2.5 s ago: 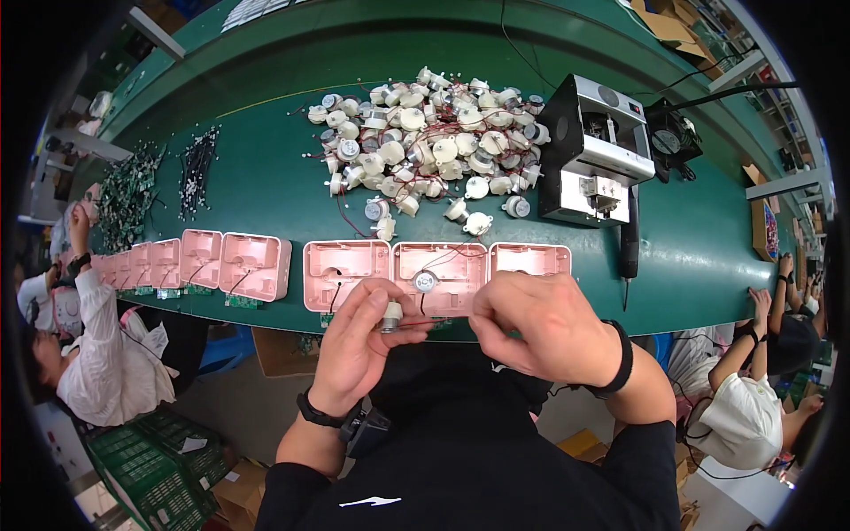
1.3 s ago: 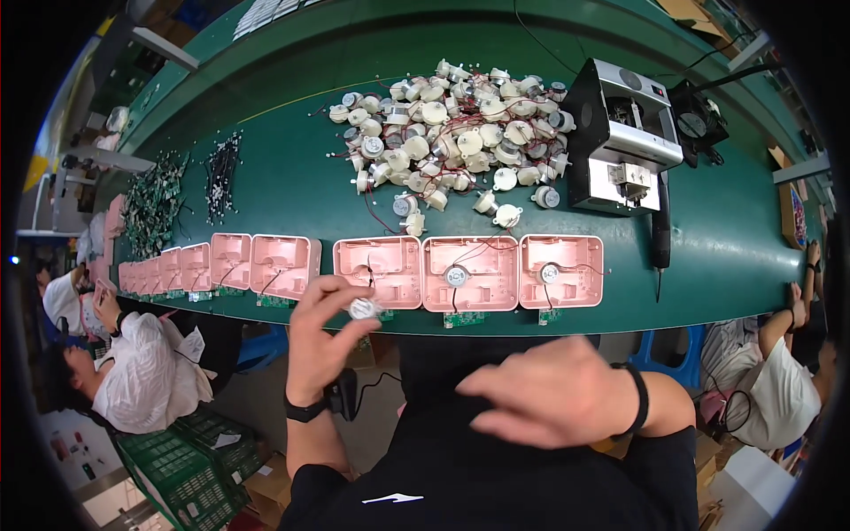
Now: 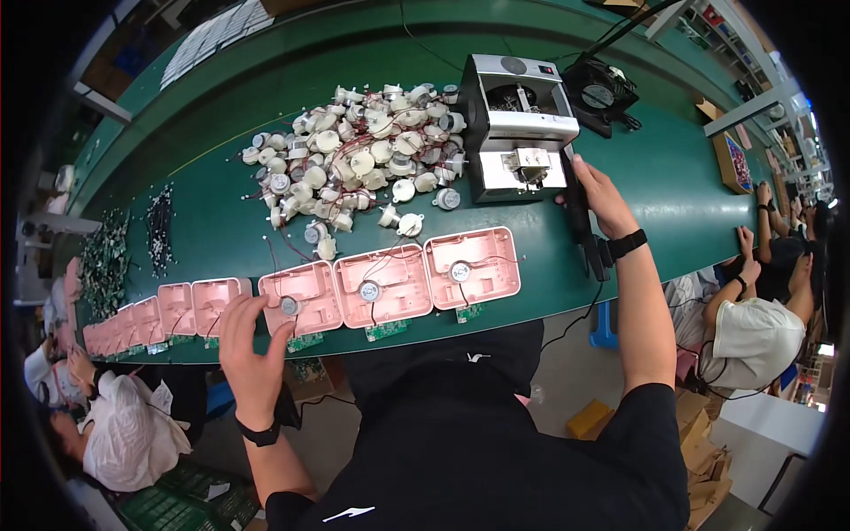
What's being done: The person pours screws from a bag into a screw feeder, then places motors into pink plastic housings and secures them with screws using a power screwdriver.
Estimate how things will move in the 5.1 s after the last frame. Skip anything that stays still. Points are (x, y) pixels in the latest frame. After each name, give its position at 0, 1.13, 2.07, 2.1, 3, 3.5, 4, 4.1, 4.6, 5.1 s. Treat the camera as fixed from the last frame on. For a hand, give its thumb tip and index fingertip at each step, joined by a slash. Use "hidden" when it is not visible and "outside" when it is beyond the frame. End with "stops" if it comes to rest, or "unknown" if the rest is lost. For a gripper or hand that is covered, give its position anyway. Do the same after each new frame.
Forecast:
black power screwdriver: (579, 212) (636, 153) (529, 277) (528, 281) (634, 175) (564, 243) (549, 244) (599, 230) (626, 146) (530, 269)
pink plastic housing: (300, 299) (300, 299) (300, 299) (300, 299) (300, 299) (300, 299) (300, 299) (300, 299) (306, 300) (333, 300)
pink plastic housing: (382, 284) (382, 284) (382, 284) (382, 284) (408, 267) (409, 268) (409, 268) (409, 268) (409, 268) (432, 267)
pink plastic housing: (471, 267) (471, 267) (463, 260) (464, 261) (505, 253) (493, 253) (488, 250) (495, 246) stops
small white and silver motor: (288, 307) (288, 304) (288, 304) (288, 304) (288, 304) (288, 304) (288, 304) (288, 304) (297, 305) (321, 305)
left hand: (288, 326)/(267, 300) (445, 313)/(458, 275) (447, 308)/(460, 273) (447, 307)/(460, 274) (484, 295)/(495, 255) (487, 293)/(480, 227) (487, 295)/(483, 229) (487, 299)/(484, 232) (382, 290)/(354, 258) (413, 281)/(391, 255)
right hand: (569, 163)/(564, 168) (621, 113)/(617, 110) (496, 273)/(517, 244) (491, 277)/(513, 248) (615, 137)/(614, 128) (528, 233)/(545, 210) (519, 237)/(536, 212) (570, 212)/(581, 187) (620, 111)/(615, 105) (512, 269)/(525, 228)

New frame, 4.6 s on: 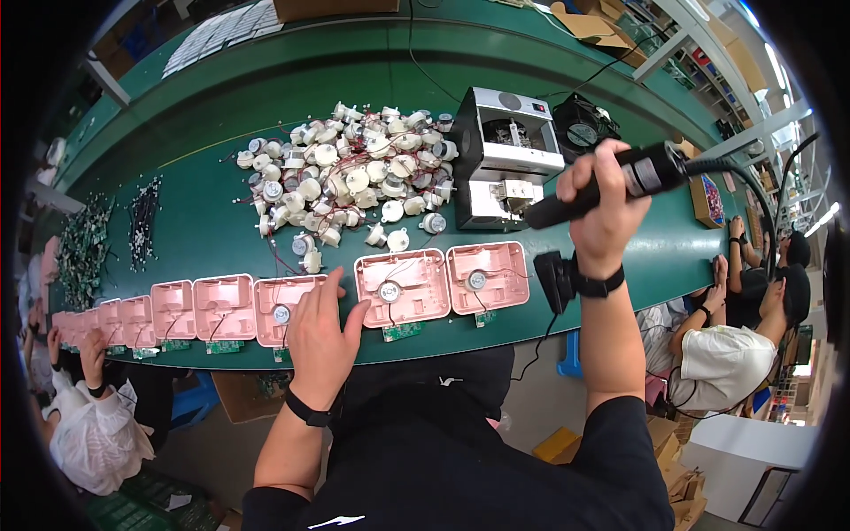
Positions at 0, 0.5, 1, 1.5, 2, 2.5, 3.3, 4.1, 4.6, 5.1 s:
black power screwdriver: (607, 186) (528, 292) (501, 287) (585, 266) (613, 178) (507, 299) (508, 291) (616, 171) (509, 291) (486, 301)
pink plastic housing: (290, 309) (314, 311) (319, 316) (321, 316) (337, 318) (352, 304) (352, 305) (422, 291) stops
pink plastic housing: (401, 287) (419, 286) (421, 286) (426, 284) (429, 283) (429, 283) (429, 283) (517, 279) (488, 263) (491, 271)
pink plastic housing: (487, 276) (487, 276) (487, 276) (487, 276) (487, 276) (487, 276) (487, 276) (582, 284) (553, 258) (551, 267)
small white and silver motor: (282, 313) (306, 315) (313, 321) (314, 321) (324, 322) (340, 309) (340, 311) (409, 295) stops
left hand: (366, 305)/(342, 271) (395, 299)/(377, 272) (400, 298)/(381, 271) (391, 316)/(372, 289) (389, 354)/(379, 315) (407, 335)/(408, 306) (413, 336)/(411, 317) (399, 300)/(375, 271) (402, 301)/(378, 259) (405, 301)/(382, 259)
right hand: (606, 155)/(601, 148) (503, 290)/(513, 254) (458, 287)/(478, 255) (576, 255)/(577, 227) (611, 147)/(607, 142) (468, 308)/(485, 260) (472, 293)/(485, 258) (605, 142)/(603, 138) (469, 291)/(487, 257) (425, 298)/(450, 264)

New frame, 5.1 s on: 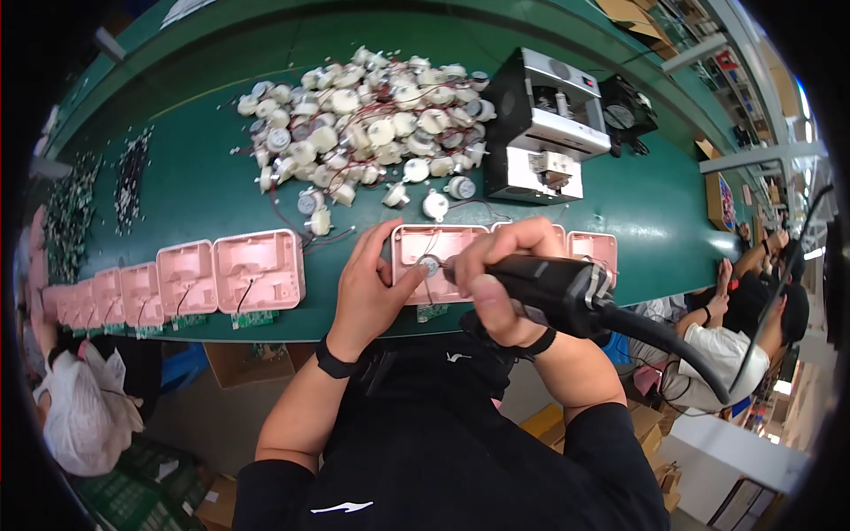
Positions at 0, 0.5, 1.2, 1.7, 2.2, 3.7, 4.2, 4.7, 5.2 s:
black power screwdriver: (531, 288) (678, 194) (527, 285) (465, 275) (636, 296) (644, 382) (618, 353) (521, 322) (459, 302)
pink plastic housing: (438, 263) (438, 264) (435, 261) (428, 263) (441, 265) (636, 251) (655, 252) stops
pink plastic housing: (526, 239) (526, 239) (526, 239) (526, 239) (526, 239) (676, 251) stops
pink plastic housing: (592, 255) (592, 255) (592, 255) (592, 255) (592, 255) (696, 254) stops
pink plastic housing: (259, 271) (259, 271) (259, 271) (259, 271) (259, 271) (259, 271) (259, 271) (259, 271) (370, 286)
pink plastic housing: (187, 277) (187, 277) (187, 277) (187, 277) (187, 277) (187, 277) (187, 277) (187, 277) (276, 298)
pink plastic housing: (141, 293) (141, 293) (141, 293) (141, 293) (141, 293) (141, 293) (141, 293) (144, 295) (202, 304)
small white and silver motor: (429, 265) (426, 267) (424, 265) (426, 266) (428, 268) (631, 253) (654, 256) stops
left hand: (420, 272)/(398, 225) (419, 274)/(392, 224) (427, 278)/(399, 220) (422, 280)/(396, 220) (414, 290)/(382, 239) (624, 283)/(608, 248) (535, 284)/(535, 247) (170, 301)/(160, 300) (246, 320)/(232, 307)
right hand: (464, 279)/(493, 242) (684, 159)/(679, 150) (496, 298)/(509, 230) (407, 287)/(446, 237) (588, 286)/(595, 246) (643, 360)/(645, 363) (617, 335)/(618, 325) (497, 320)/(501, 300) (431, 320)/(440, 288)

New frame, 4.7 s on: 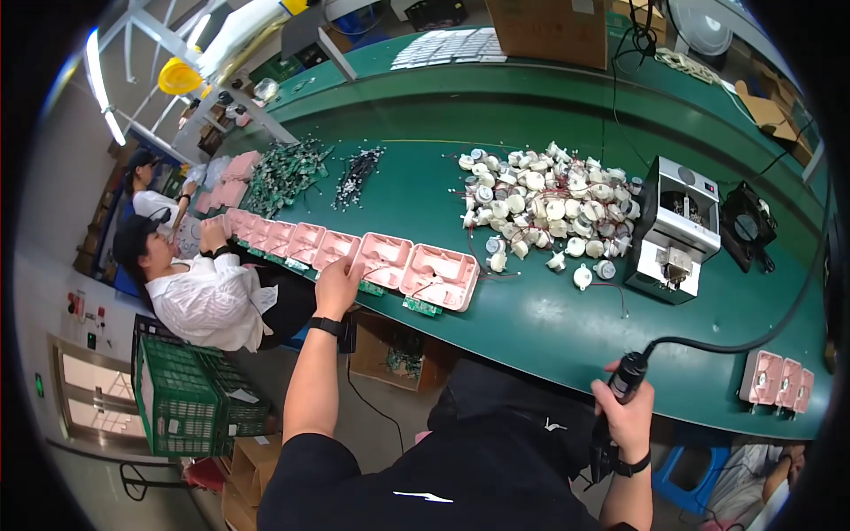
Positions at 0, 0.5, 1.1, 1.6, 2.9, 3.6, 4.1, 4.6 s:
black power screwdriver: (618, 396) (575, 358) (677, 390) (694, 393) (752, 257) (747, 348) (688, 339) (674, 332)
pink plastic housing: (440, 277) (515, 321) (611, 339) stops
pink plastic housing: (382, 259) (444, 296) (551, 303) stops
pink plastic housing: (337, 252) (384, 278) (466, 286) stops
small white and silver motor: (582, 276) (582, 276) (582, 276) (582, 271) (598, 339) (603, 335) stops
left hand: (355, 269)/(347, 264) (411, 306)/(405, 293) (532, 305)/(520, 289) (584, 281)/(572, 259) (588, 348)/(608, 338) (590, 345)/(612, 331) (592, 342)/(610, 325) (592, 338)/(608, 324)
right hand: (599, 385)/(609, 372) (548, 362)/(566, 344) (666, 369)/(679, 357) (684, 374)/(698, 357) (738, 222)/(737, 222) (741, 322)/(744, 307) (657, 318)/(677, 306) (644, 311)/(662, 302)

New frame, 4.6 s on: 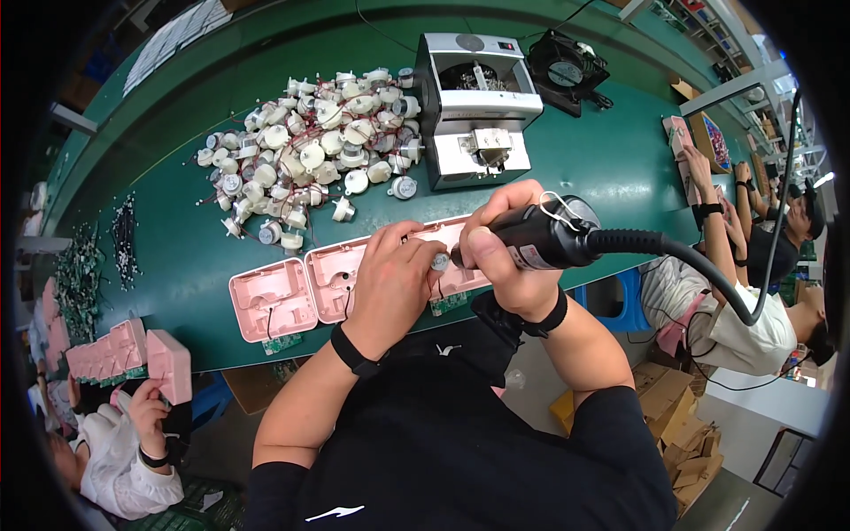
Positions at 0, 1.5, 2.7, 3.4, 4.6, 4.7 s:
black power screwdriver: (529, 240) (488, 271) (639, 191) (658, 272) (619, 299) (615, 302)
pink plastic housing: (452, 256) (437, 258) (489, 236) stops
pink plastic housing: (345, 279) (340, 280) (401, 261) stops
small white and silver motor: (438, 262) hidden (480, 241) stops
small white and silver motor: (343, 208) (343, 208) (342, 211) (327, 229) (382, 267) (384, 272)
left hand: (430, 270)/(439, 248) (428, 301)/(420, 233) (350, 221)/(352, 199) (328, 242)/(327, 208) (381, 281)/(383, 256) (385, 283)/(387, 259)
right hand: (477, 234)/(496, 210) (432, 274)/(454, 237) (647, 156)/(630, 139) (692, 276)/(671, 220) (641, 323)/(619, 248) (636, 329)/(616, 250)

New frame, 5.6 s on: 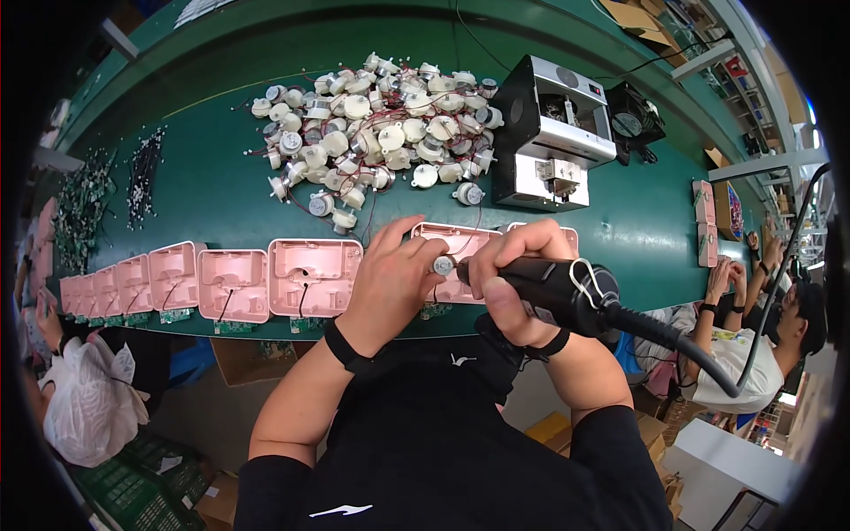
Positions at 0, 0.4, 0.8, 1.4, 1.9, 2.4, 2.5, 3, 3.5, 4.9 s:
black power screwdriver: (542, 288) (674, 259) (667, 175) (561, 303) (551, 301) (600, 338) (614, 344) (634, 362) (628, 358) (544, 307)
pink plastic housing: (547, 248) (547, 248) (569, 270) (563, 269) (554, 266) stops
pink plastic housing: (454, 263) (459, 263) (489, 275) stops
small white and silver motor: (537, 261) (537, 261) (559, 270) hidden hidden (545, 269) (545, 269) (545, 269) (545, 269) hidden
small white and silver motor: (444, 265) (443, 265) (469, 276) (472, 276) (474, 275) (473, 277) (473, 277) (473, 277) (473, 277) hidden
left hand: (431, 274)/(443, 250) (438, 280)/(442, 254) (465, 290)/(470, 247) (466, 285)/(460, 228) (467, 286)/(459, 232) (457, 308)/(460, 285) (459, 310)/(459, 291) (469, 336)/(468, 321) unknown
right hand: (479, 284)/(504, 250) (681, 238)/(674, 211) (665, 144)/(664, 139) (504, 306)/(530, 264) (513, 309)/(533, 265) (627, 372)/(613, 305) (656, 384)/(641, 313) (687, 415)/(678, 347) (682, 404)/(669, 336) (501, 309)/(525, 270)

